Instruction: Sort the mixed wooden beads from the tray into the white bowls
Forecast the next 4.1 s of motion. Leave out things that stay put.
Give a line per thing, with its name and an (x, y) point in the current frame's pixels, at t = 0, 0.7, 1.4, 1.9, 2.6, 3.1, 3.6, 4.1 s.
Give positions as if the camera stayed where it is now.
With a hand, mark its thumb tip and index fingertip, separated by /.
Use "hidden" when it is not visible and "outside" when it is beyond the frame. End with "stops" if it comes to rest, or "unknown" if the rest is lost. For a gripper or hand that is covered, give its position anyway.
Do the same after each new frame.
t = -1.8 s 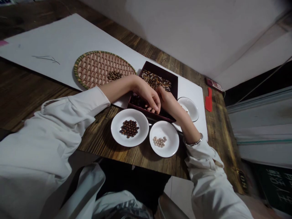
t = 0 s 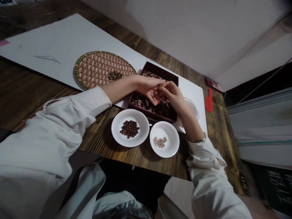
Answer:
left hand: (170, 83)/(166, 101) (170, 84)/(168, 98) (170, 87)/(169, 99) (170, 82)/(164, 100) (170, 87)/(167, 99) (165, 90)/(167, 97) (159, 96)/(164, 98) (161, 96)/(162, 97)
right hand: (160, 84)/(160, 87) (159, 85)/(159, 88) (160, 85)/(161, 89) (160, 85)/(161, 90) (163, 86)/(165, 84) stops

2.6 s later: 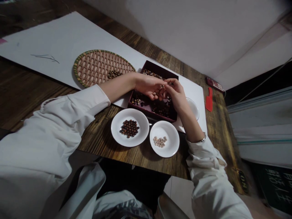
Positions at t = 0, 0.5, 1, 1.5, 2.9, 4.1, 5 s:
left hand: (170, 86)/(167, 98) (165, 89)/(167, 97) (159, 95)/(164, 97) (161, 95)/(162, 96) (165, 83)/(162, 85) (166, 77)/(164, 79) (165, 90)/(162, 90)
right hand: (163, 85)/(165, 83) (163, 84)/(166, 82) (164, 83)/(167, 80) (163, 83)/(165, 81) (156, 93)/(158, 77) (153, 99)/(150, 94) unknown

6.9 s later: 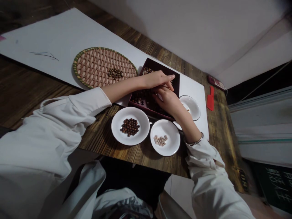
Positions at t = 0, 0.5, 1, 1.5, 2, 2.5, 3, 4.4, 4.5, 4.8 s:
left hand: (177, 76)/(172, 91) (175, 80)/(173, 90) (173, 82)/(174, 88) (173, 79)/(174, 83) (170, 77)/(173, 79) (168, 77)/(171, 79) (166, 79)/(170, 80) (167, 83)/(169, 86) stops
right hand: (154, 95)/(151, 92) (154, 96)/(152, 92) (155, 96)/(154, 90) (157, 96)/(155, 88) (157, 93)/(158, 81) (160, 91)/(165, 77) (162, 89)/(169, 77) (164, 86)/(173, 73) (163, 87)/(173, 73) (163, 87)/(171, 75)

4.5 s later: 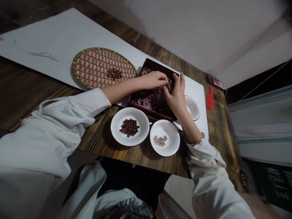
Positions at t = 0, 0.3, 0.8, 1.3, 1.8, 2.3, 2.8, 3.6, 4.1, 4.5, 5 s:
left hand: (166, 83)/(168, 86) (166, 83)/(167, 86) (160, 80)/(164, 77) (160, 84)/(164, 82) (165, 83)/(163, 85) (167, 84)/(162, 88) (169, 85)/(161, 91) (167, 86)/(161, 89) (170, 81)/(163, 85) (170, 82)/(161, 87) (174, 80)/(161, 86)
right hand: (163, 87)/(172, 73) (162, 87)/(171, 75) (161, 88)/(166, 78) (160, 89)/(164, 80) (160, 90)/(163, 80) (160, 90)/(162, 81) (160, 91)/(161, 82) (160, 89)/(161, 83) (158, 90)/(159, 85) (161, 85)/(160, 87) (163, 84)/(165, 80)

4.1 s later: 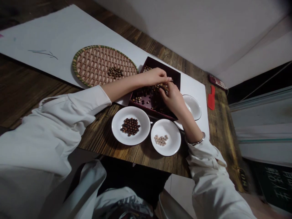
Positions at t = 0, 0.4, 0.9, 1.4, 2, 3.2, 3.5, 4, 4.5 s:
left hand: (171, 79)/(165, 84) (171, 81)/(162, 86) (175, 79)/(163, 85) (175, 78)/(163, 86) (172, 76)/(164, 85) (168, 83)/(164, 89) (168, 84)/(165, 89) (167, 86)/(165, 91) (167, 87)/(165, 92)
right hand: (159, 89)/(161, 83) (162, 84)/(161, 86) (164, 82)/(166, 79) (165, 83)/(166, 84) (163, 83)/(162, 84) (155, 90)/(153, 88) (160, 96)/(157, 94) (162, 115)/(162, 113) (169, 123)/(163, 122)

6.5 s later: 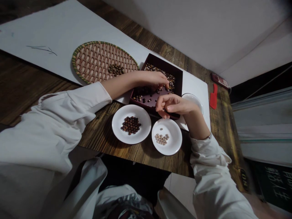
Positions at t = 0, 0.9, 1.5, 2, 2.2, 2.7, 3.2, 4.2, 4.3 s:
right hand: (167, 110)/(158, 111) (156, 97)/(152, 102) (149, 102)/(146, 105) (147, 102)/(147, 106) (146, 102)/(148, 107) (146, 101)/(148, 107) (146, 102)/(147, 107) (149, 97)/(148, 91) (148, 100)/(149, 89)

